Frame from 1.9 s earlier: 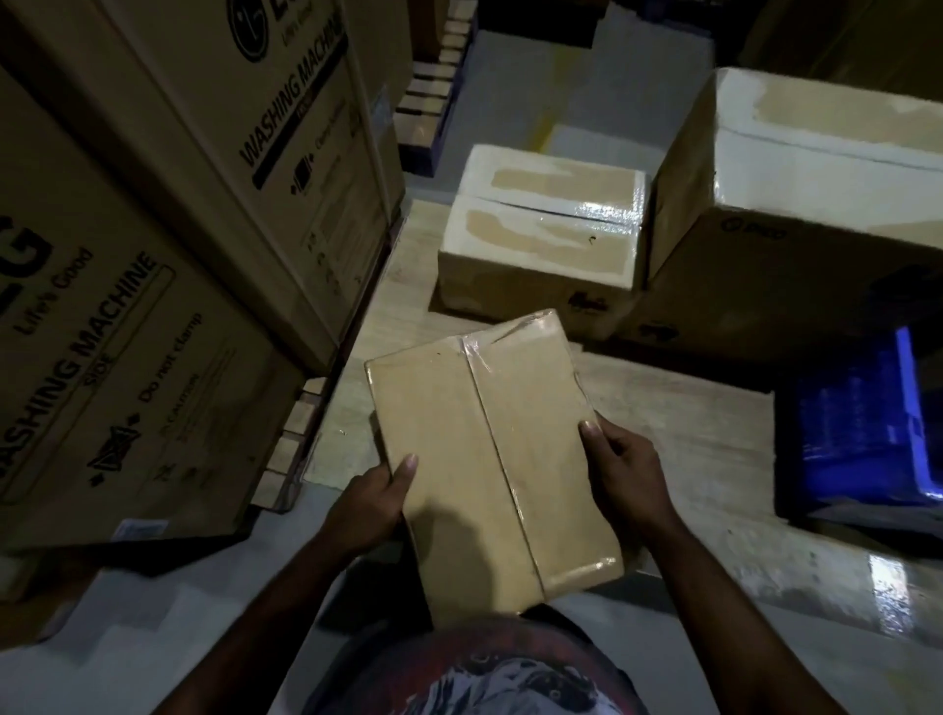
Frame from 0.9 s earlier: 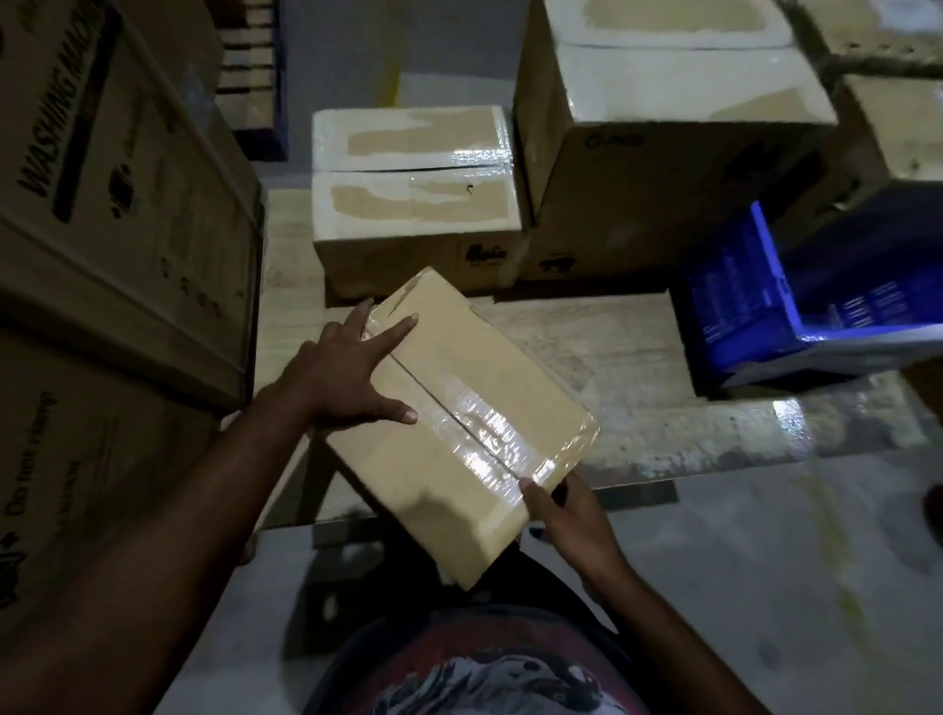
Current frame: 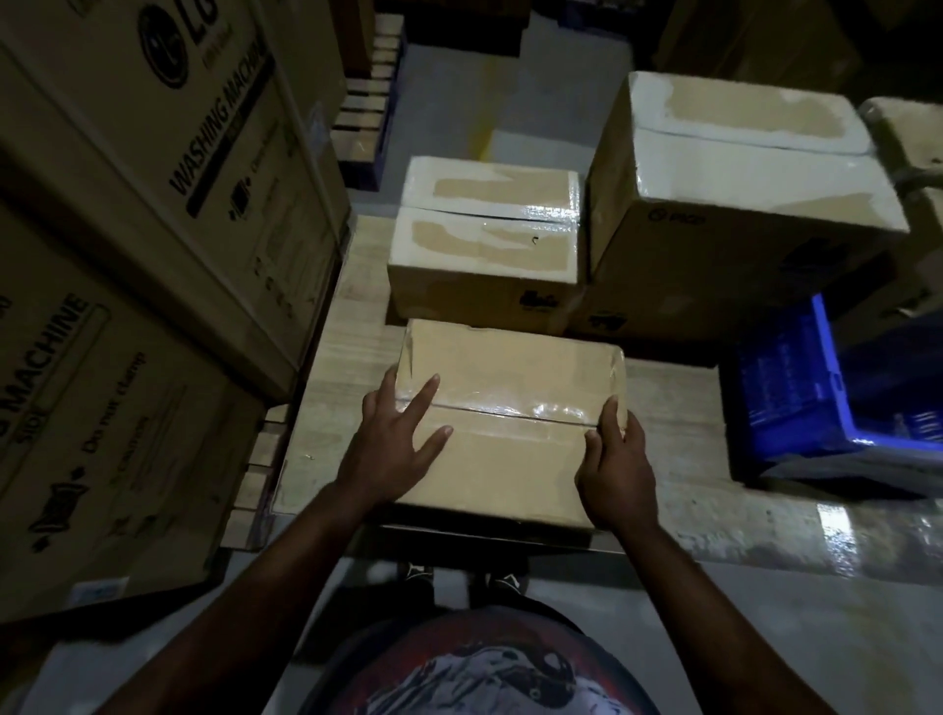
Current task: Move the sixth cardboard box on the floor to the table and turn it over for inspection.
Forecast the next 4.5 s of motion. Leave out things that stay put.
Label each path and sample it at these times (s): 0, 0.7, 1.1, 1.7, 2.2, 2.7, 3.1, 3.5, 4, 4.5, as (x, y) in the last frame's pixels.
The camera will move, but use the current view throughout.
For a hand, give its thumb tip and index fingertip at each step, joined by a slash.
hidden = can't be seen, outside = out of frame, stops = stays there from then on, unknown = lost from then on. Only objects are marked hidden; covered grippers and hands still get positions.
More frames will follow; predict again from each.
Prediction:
brown PICO cardboard box: (507, 423) (505, 422) (505, 422) (505, 422) (505, 422) (510, 440) (532, 398) (532, 418) stops
left hand: (449, 429)/(436, 375) (488, 447)/(481, 398) (479, 396)/(468, 344) (471, 348)/(457, 303) (462, 344)/(432, 301) (396, 309)/(403, 338) (407, 342)/(413, 349) (416, 420)/(397, 385) (468, 398)/(462, 345) (473, 399)/(463, 345)
right hand: (593, 434)/(612, 400) (521, 454)/(536, 407) (534, 405)/(553, 362) (576, 357)/(597, 328) (589, 354)/(625, 331) (655, 344)/(622, 373) (676, 378)/(664, 369) (672, 441)/(669, 407) (502, 403)/(511, 354) (504, 404)/(509, 353)

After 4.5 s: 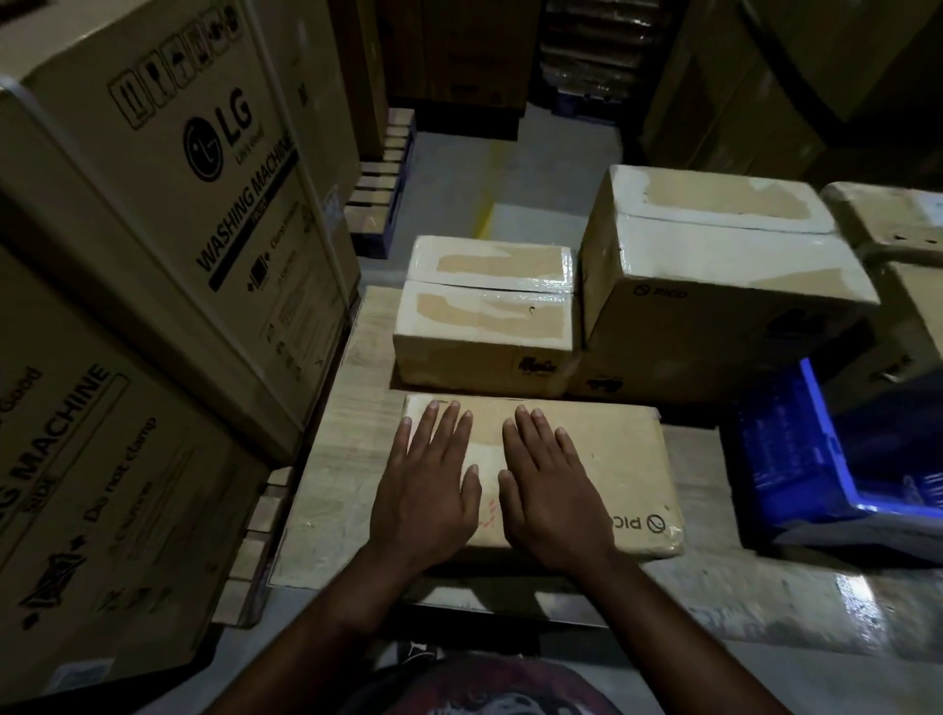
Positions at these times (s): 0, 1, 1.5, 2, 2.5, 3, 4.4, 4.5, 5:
left hand: (472, 466)/(463, 413) (562, 462)/(555, 405) (505, 441)/(483, 386) (406, 417)/(402, 438) (400, 458)/(392, 480) (437, 533)/(403, 527) (525, 508)/(514, 459) (525, 503)/(515, 463) (505, 450)/(491, 400)
right hand: (502, 471)/(507, 420) (612, 450)/(614, 408) (637, 437)/(665, 405) (686, 433)/(652, 452) (676, 478)/(673, 485) (627, 537)/(645, 506) (571, 502)/(579, 467) (575, 485)/(579, 469) (544, 447)/(557, 403)

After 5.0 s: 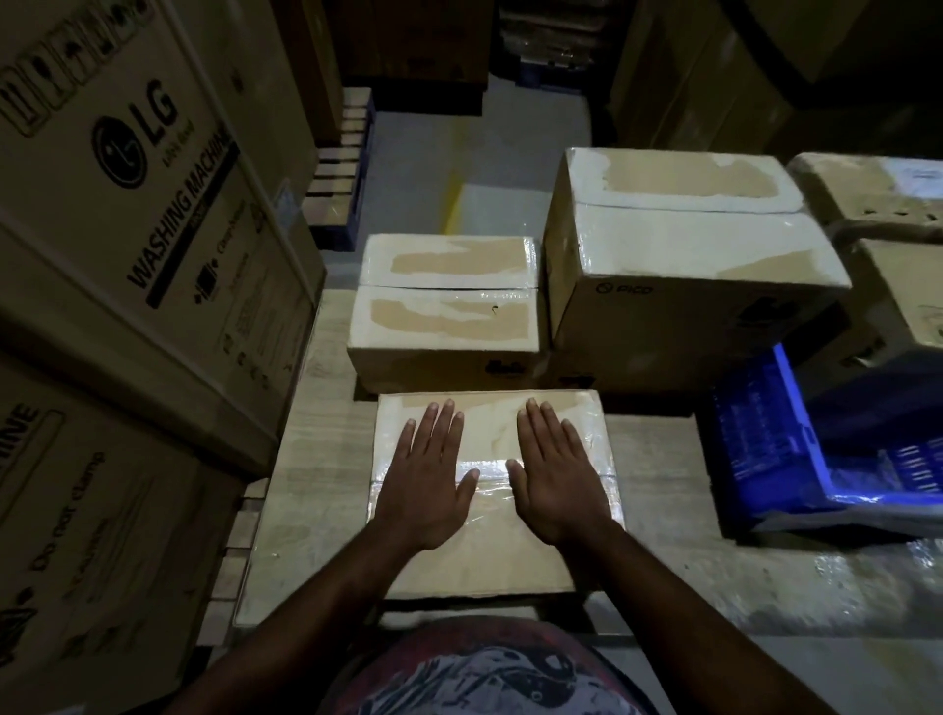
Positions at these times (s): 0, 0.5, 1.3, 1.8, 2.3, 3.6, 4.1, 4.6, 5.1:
brown PICO cardboard box: (494, 491) (494, 491) (499, 521) (502, 458) (498, 480) (503, 474) (503, 474) (506, 478) (515, 471)
left hand: (472, 467)/(455, 413) (444, 436)/(429, 386) (373, 431)/(374, 435) (363, 462)/(362, 458) (374, 498)/(354, 470) (482, 456)/(483, 405) (549, 464)/(539, 404) (499, 474)/(472, 406) (439, 469)/(402, 417)
right hand: (514, 460)/(526, 411) (555, 422)/(578, 385) (626, 423)/(613, 443) (645, 449)/(641, 439) (613, 497)/(655, 450) (517, 455)/(527, 399) (601, 446)/(625, 393) (631, 443)/(635, 415) (607, 423)/(617, 360)

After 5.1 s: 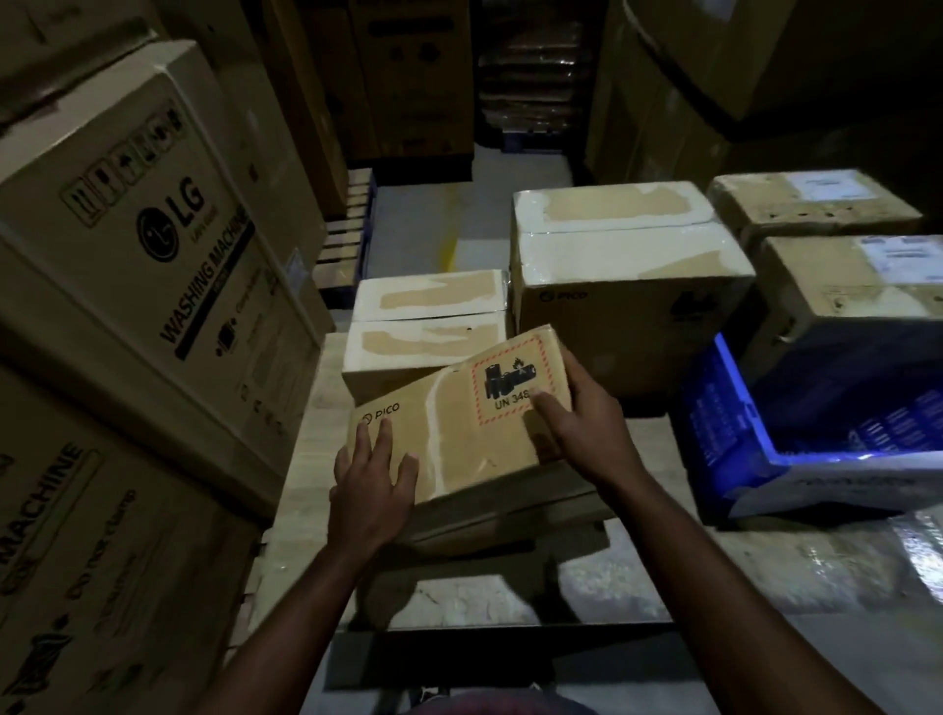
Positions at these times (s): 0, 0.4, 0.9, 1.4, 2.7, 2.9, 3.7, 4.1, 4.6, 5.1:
brown PICO cardboard box: (471, 445) (462, 438) (446, 446) (415, 461) (421, 456) (421, 456) (428, 455) (417, 440) (380, 452) (417, 477)
left hand: (411, 452)/(383, 417) (439, 391)/(416, 345) (394, 395)/(390, 370) (360, 430)/(316, 388) (401, 431)/(403, 385) (404, 430)/(405, 383) (370, 437)/(359, 400) (364, 460)/(349, 412) (306, 437)/(283, 376) (320, 493)/(302, 452)
right hand: (534, 389)/(547, 344) (490, 396)/(489, 368) (513, 406)/(518, 379) (468, 432)/(478, 397) (440, 423)/(442, 383) (444, 415)/(442, 380) (514, 411)/(518, 373) (494, 380)/(500, 335) (480, 435)/(504, 420) (495, 449)/(529, 409)

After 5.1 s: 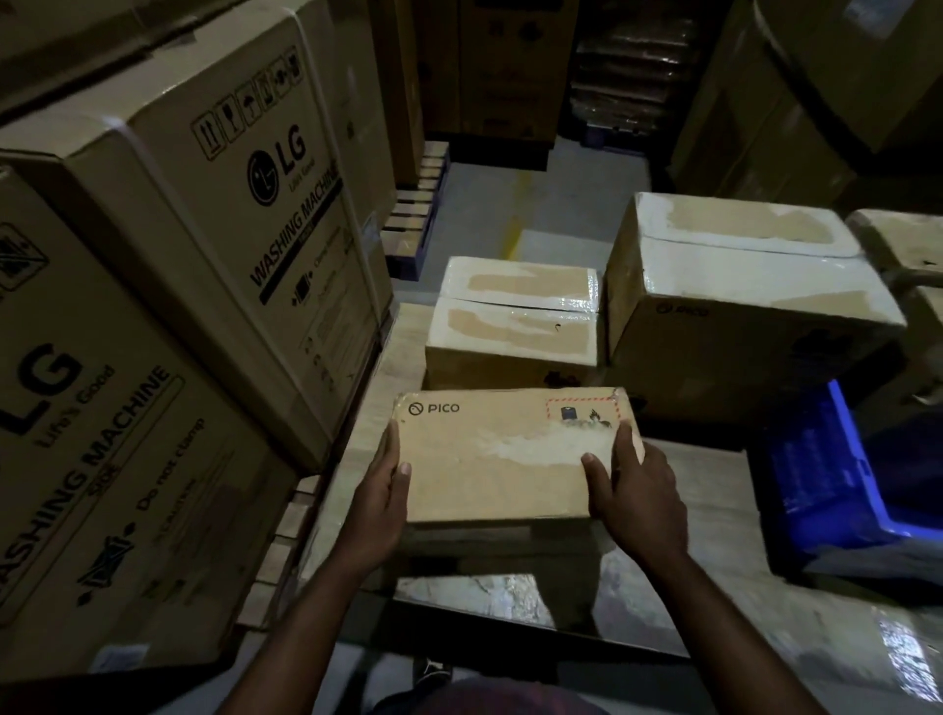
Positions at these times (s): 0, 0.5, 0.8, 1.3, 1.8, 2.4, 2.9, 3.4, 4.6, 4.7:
brown PICO cardboard box: (508, 469) (516, 464) (516, 464) (516, 464) (516, 464) (506, 461) (571, 437) (528, 437) (534, 447) (534, 447)
left hand: (408, 464)/(394, 420) (455, 466)/(449, 420) (457, 463)/(452, 421) (523, 455)/(524, 408) (546, 447)/(543, 394) (410, 445)/(380, 413) (450, 435)/(437, 432) (461, 398)/(430, 345) (514, 413)/(510, 360) (551, 415)/(549, 360)
right hand: (589, 456)/(626, 421) (495, 469)/(501, 427) (504, 466)/(500, 426) (559, 451)/(550, 413) (595, 429)/(601, 395) (621, 442)/(623, 407) (568, 387)/(583, 343) (599, 407)/(606, 390) (540, 415)/(530, 382) (567, 408)/(562, 378)

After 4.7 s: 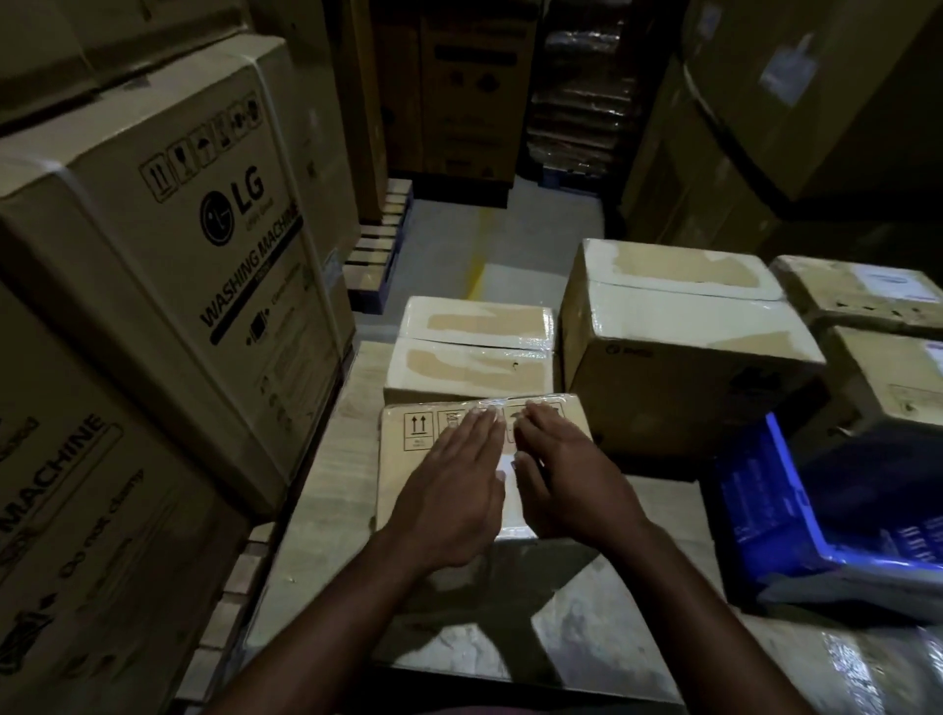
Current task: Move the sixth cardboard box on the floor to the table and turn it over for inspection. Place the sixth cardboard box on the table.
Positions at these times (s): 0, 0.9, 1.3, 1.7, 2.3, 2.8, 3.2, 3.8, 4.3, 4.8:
brown PICO cardboard box: (486, 491) (486, 491) (495, 541) (521, 700) outside (561, 651) (568, 576) (540, 547) (442, 436) (434, 306)
left hand: (503, 463)/(502, 405) (475, 434)/(457, 386) (438, 469)/(393, 420) (385, 629)/(384, 595) outside (557, 714)/(478, 598) (565, 623)/(521, 502) (514, 555)/(464, 473) (367, 421)/(339, 357) (373, 286)/(351, 249)
right hand: (521, 453)/(516, 422) (548, 421)/(552, 384) (560, 459)/(588, 405) (617, 671)/(659, 572) outside outside/(713, 685) (670, 559)/(667, 543) (629, 538)/(649, 551) (532, 431)/(560, 403) (523, 289)/(544, 261)

